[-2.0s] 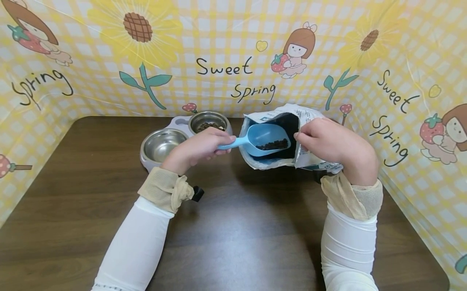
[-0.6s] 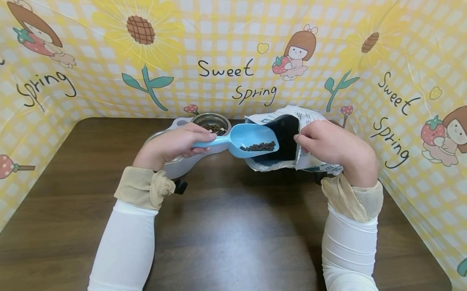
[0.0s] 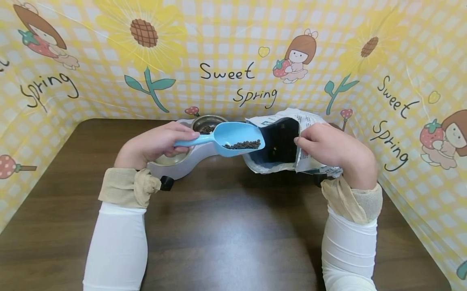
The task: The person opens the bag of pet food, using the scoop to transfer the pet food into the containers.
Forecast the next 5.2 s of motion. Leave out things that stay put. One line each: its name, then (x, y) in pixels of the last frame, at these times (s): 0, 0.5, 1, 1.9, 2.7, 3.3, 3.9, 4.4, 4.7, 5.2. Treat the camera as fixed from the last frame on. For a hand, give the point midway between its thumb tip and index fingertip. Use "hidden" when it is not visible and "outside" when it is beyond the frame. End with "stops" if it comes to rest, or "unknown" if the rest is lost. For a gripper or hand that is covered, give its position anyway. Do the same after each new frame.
blue plastic scoop: (228, 139) (209, 133) (190, 130) (152, 134) (151, 136) (151, 136) (152, 140) stops
left hand: (187, 142) (172, 139) (153, 137) (118, 141) (119, 144) (123, 144) (125, 147) (127, 150) (126, 151) (121, 151)

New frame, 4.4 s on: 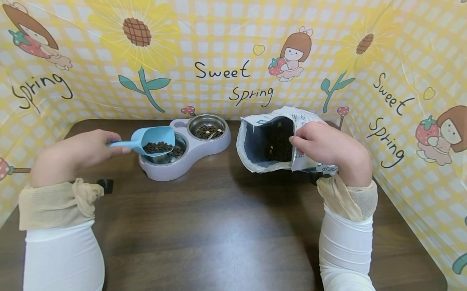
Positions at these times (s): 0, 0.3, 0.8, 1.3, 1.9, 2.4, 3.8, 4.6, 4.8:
blue plastic scoop: (147, 141) (148, 142) (145, 141) (147, 140) (148, 136) (148, 132) (189, 136) (242, 148) (249, 146)
left hand: (121, 151) (121, 151) (115, 152) (113, 152) (115, 149) (116, 147) (148, 145) (199, 154) (212, 153)

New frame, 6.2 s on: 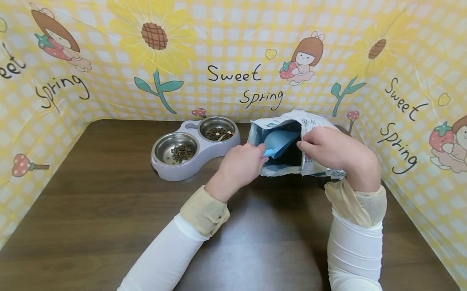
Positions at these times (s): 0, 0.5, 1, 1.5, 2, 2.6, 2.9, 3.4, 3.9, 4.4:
blue plastic scoop: (278, 144) (279, 148) (281, 149) (279, 152) (279, 153) (277, 154) (277, 154) (278, 152) (274, 147) (272, 147)
left hand: (256, 157) (259, 161) (261, 161) (259, 163) (260, 164) (257, 162) (253, 161) (253, 159) (249, 153) (245, 154)

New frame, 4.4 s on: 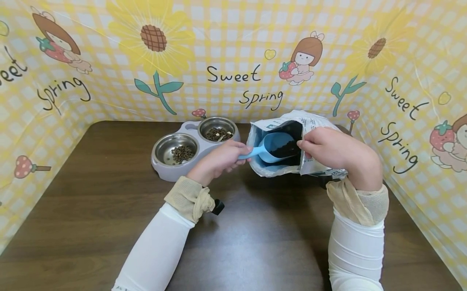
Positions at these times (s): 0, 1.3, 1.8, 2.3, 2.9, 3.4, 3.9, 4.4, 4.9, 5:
blue plastic scoop: (271, 147) (271, 150) (269, 149) (267, 148) (266, 147) (262, 148) (259, 149) (249, 147) (238, 144) (235, 144)
left hand: (244, 154) (240, 157) (237, 155) (231, 154) (229, 153) (224, 154) (219, 154) (208, 152) (196, 149) (193, 149)

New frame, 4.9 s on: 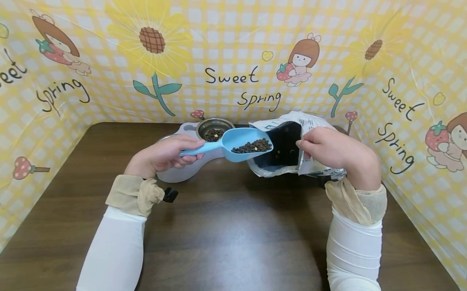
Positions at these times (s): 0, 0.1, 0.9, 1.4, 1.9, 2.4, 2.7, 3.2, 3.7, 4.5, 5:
blue plastic scoop: (236, 145) (233, 145) (190, 134) (171, 129) (162, 133) (157, 137) (157, 139) (155, 142) (156, 142) (159, 145) (159, 146)
left hand: (194, 150) (191, 150) (148, 143) (130, 141) (124, 143) (120, 147) (122, 149) (123, 150) (125, 151) (130, 151) (131, 151)

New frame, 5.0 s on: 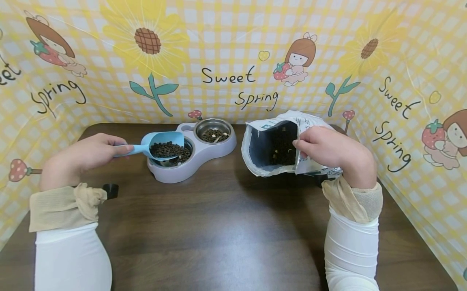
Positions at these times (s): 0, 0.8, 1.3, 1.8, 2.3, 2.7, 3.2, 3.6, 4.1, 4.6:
blue plastic scoop: (156, 147) (153, 147) (152, 147) (149, 145) (151, 144) (147, 145) (147, 141) (148, 134) (148, 130) (134, 130)
left hand: (128, 152) (123, 154) (123, 155) (119, 155) (116, 156) (111, 156) (112, 153) (118, 148) (117, 146) (110, 145)

